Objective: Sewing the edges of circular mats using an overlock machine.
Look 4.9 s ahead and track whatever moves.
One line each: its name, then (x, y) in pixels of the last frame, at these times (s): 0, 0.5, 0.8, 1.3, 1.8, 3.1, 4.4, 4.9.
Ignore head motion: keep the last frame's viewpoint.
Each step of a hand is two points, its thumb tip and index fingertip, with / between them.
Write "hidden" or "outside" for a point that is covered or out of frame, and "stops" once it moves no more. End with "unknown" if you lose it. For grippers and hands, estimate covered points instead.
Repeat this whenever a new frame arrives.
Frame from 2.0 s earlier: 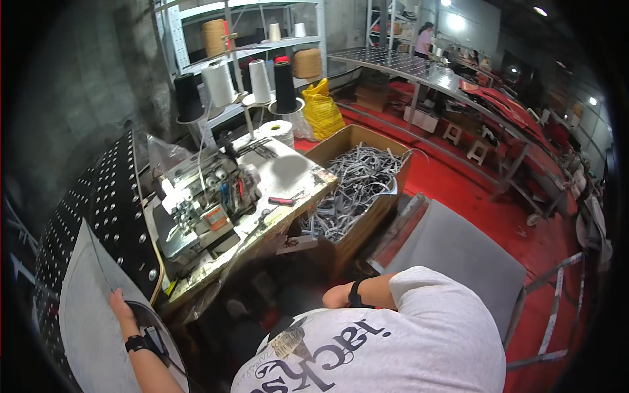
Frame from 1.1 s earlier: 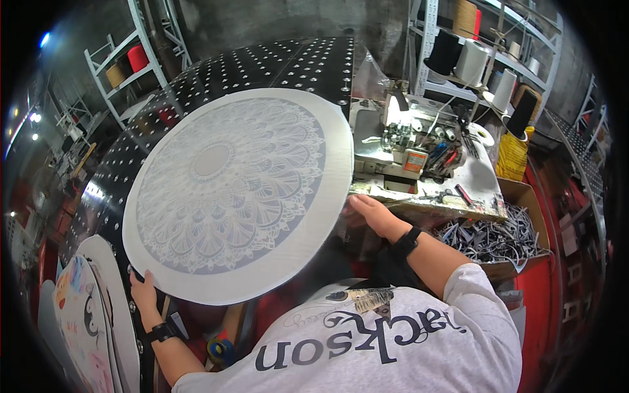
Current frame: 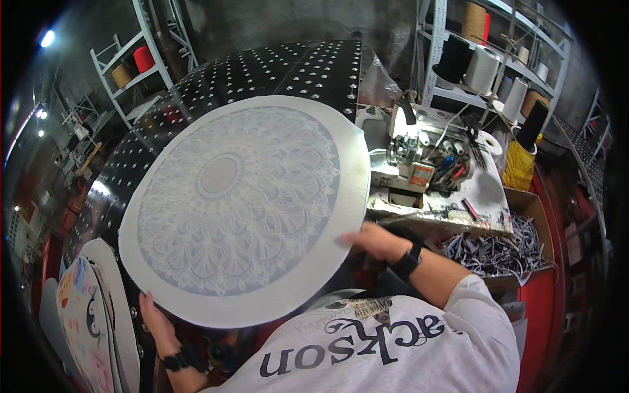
round gray mandala mat: (241, 204) (248, 211) (252, 199) (266, 193) (277, 182) (287, 171) (290, 167) (283, 170)
left hand: (149, 293)/(143, 284) (156, 294)/(149, 283) (144, 262)/(136, 251) (141, 249)/(134, 242) (152, 231)/(146, 223) (168, 230)/(170, 229) (207, 253)/(213, 248) (234, 271)/(241, 264)
right hand: (343, 235)/(337, 235) (353, 256)/(345, 250) (362, 213)/(356, 210) (367, 213)/(350, 214) (380, 208)/(365, 207) (369, 211)/(365, 218) (386, 206)/(380, 211) (410, 206)/(413, 194)

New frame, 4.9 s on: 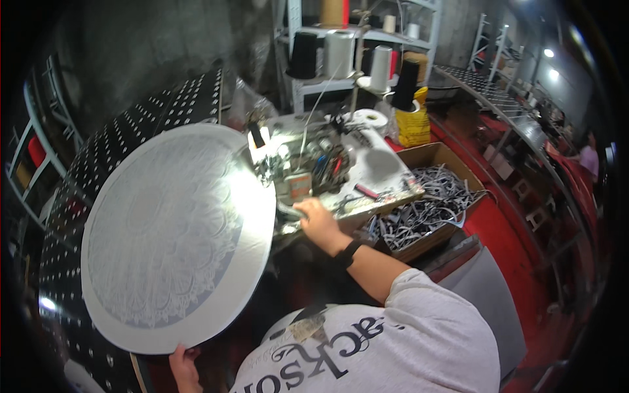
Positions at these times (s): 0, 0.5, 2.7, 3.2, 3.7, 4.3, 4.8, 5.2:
gray edge trim strip: (290, 210) (289, 246) (308, 282) (287, 241) (279, 222) (287, 265) (298, 260) (302, 263)
left hand: (178, 347)/(181, 338) (163, 340)/(167, 330) (199, 351)/(202, 343) (177, 351)/(180, 343) (152, 346)/(155, 336) (160, 345)/(163, 336) (169, 342)/(171, 332) (164, 342)/(167, 333)
right hand: (301, 219)/(299, 207) (302, 262)/(296, 251) (326, 289)/(323, 285) (308, 257)/(301, 252) (287, 239)/(281, 233) (294, 267)/(291, 261) (302, 277)/(298, 269) (308, 289)/(303, 281)

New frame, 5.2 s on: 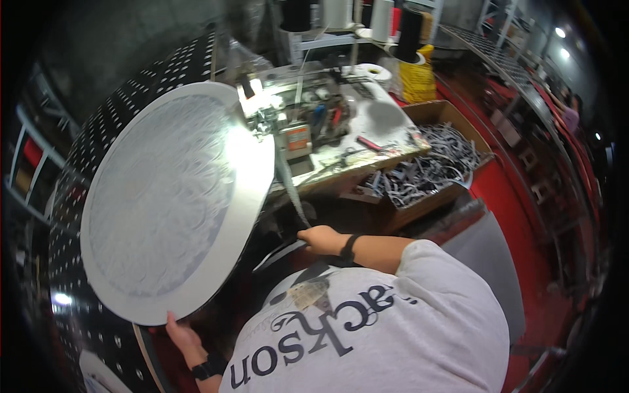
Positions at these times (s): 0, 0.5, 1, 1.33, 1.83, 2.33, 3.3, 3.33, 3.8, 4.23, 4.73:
gray edge trim strip: (302, 221) (298, 228) (317, 225) (325, 223) (315, 230) (311, 243) (304, 249) (304, 249) (302, 250) (274, 182) (270, 183)
left hand: (167, 314)/(170, 304) (162, 314)/(165, 305) (161, 315)/(172, 308) (171, 311)/(180, 306) (162, 313)/(164, 304) (177, 316)/(180, 306) (176, 313)/(176, 304) (179, 313)/(178, 304) (151, 316)/(154, 307) (184, 316)/(183, 305) (165, 314)/(166, 306)
right hand: (309, 248)/(303, 240) (312, 252)/(306, 244) (319, 255)/(313, 249) (325, 260)/(318, 254) (326, 258)/(324, 252) (328, 258)/(324, 252) (328, 256)/(325, 252) (327, 256)/(325, 252) (325, 250)/(323, 245) (302, 196)/(295, 187) (280, 175)/(280, 166)

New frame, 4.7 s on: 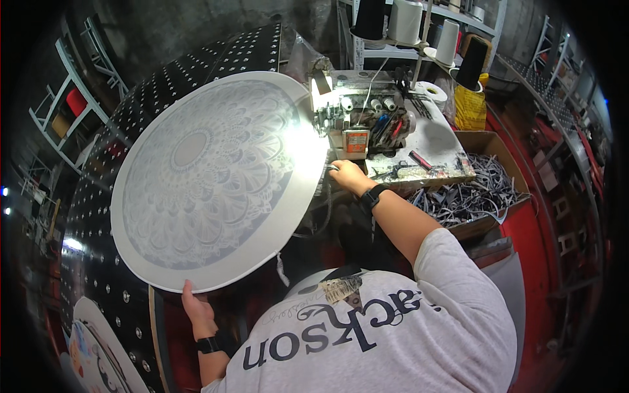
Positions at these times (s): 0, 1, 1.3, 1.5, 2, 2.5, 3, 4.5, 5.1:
round gray mandala mat: (213, 177) (215, 176) (218, 175) (217, 173) (217, 169) (216, 165) (208, 152) (271, 117) (271, 117)
gray edge trim strip: (329, 177) (360, 194) (360, 194) (360, 194) (360, 194) (360, 194) hidden (467, 169) hidden
left hand: (185, 282)/(188, 275) (211, 275)/(213, 266) (230, 268)/(232, 262) (238, 263)/(240, 255) (256, 242)/(262, 237) (266, 228)/(271, 224) (229, 209)/(237, 207) (238, 167)/(232, 149) (253, 143)/(245, 131)
right hand: (332, 173)/(332, 165) (307, 231)/(307, 233) (294, 210)/(292, 220) (297, 198)/(295, 211) (302, 183)/(300, 193) (304, 166)/(302, 175) (286, 167)/(293, 179) (462, 182)/(464, 186) (428, 216)/(430, 214)

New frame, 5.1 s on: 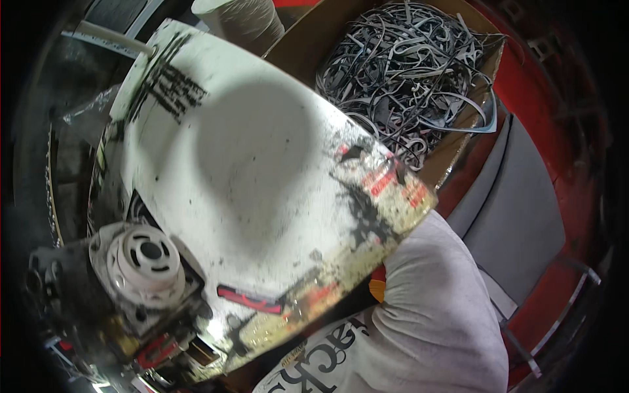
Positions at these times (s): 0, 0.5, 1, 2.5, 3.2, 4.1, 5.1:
red lighter: (251, 300) (251, 300) (251, 300) (251, 300) (251, 300) (251, 300) (207, 292)
bunch of gray scrap strips: hidden hidden hidden (403, 43) (413, 42) (438, 63) (438, 63)
left hand: (143, 357)/(129, 347) (138, 340)/(123, 330) (142, 351)/(125, 342) (173, 388)/(153, 381) (167, 384)/(149, 377) (162, 381)/(143, 372) (132, 358)/(128, 347)
right hand: (370, 154)/(370, 145) (358, 181)/(356, 173) (358, 193)/(351, 186) (436, 35)/(435, 30) (462, 59)/(466, 63) (366, 291)/(376, 278) (228, 297)/(216, 282)

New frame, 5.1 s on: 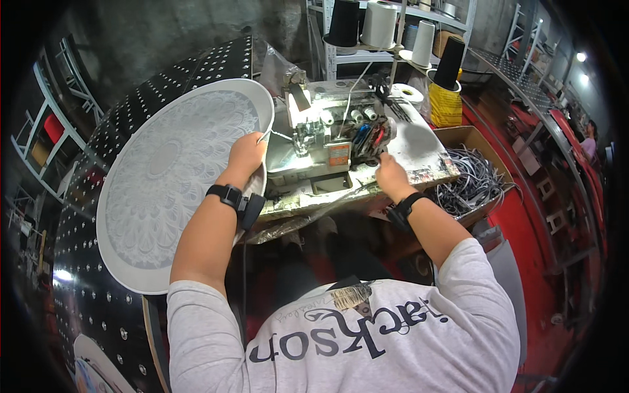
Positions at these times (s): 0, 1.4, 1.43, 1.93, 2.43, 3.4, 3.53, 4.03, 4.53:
round gray mandala mat: (177, 177) (176, 174) (175, 174) (171, 178) (176, 196) (265, 205) (272, 197) (519, 219) (494, 315)
red lighter: (383, 154) (264, 137) (264, 137) (259, 138) (289, 157) (375, 212) (400, 226) hidden hidden
left hand: (263, 143)/(264, 140) (255, 144)/(256, 138) (255, 144)/(256, 138) (242, 141)/(243, 134) (245, 215)/(250, 213) (153, 267)/(148, 260) (144, 280)/(136, 267) (271, 267)/(284, 248) (281, 253)/(287, 246)
right hand: (380, 167)/(382, 158) (272, 131)/(266, 148) (271, 131)/(265, 147) (260, 144)/(268, 144) (247, 159)/(249, 172) (378, 212)/(376, 200) (397, 221)/(401, 211) (539, 289)/(540, 292) (467, 278)/(461, 285)

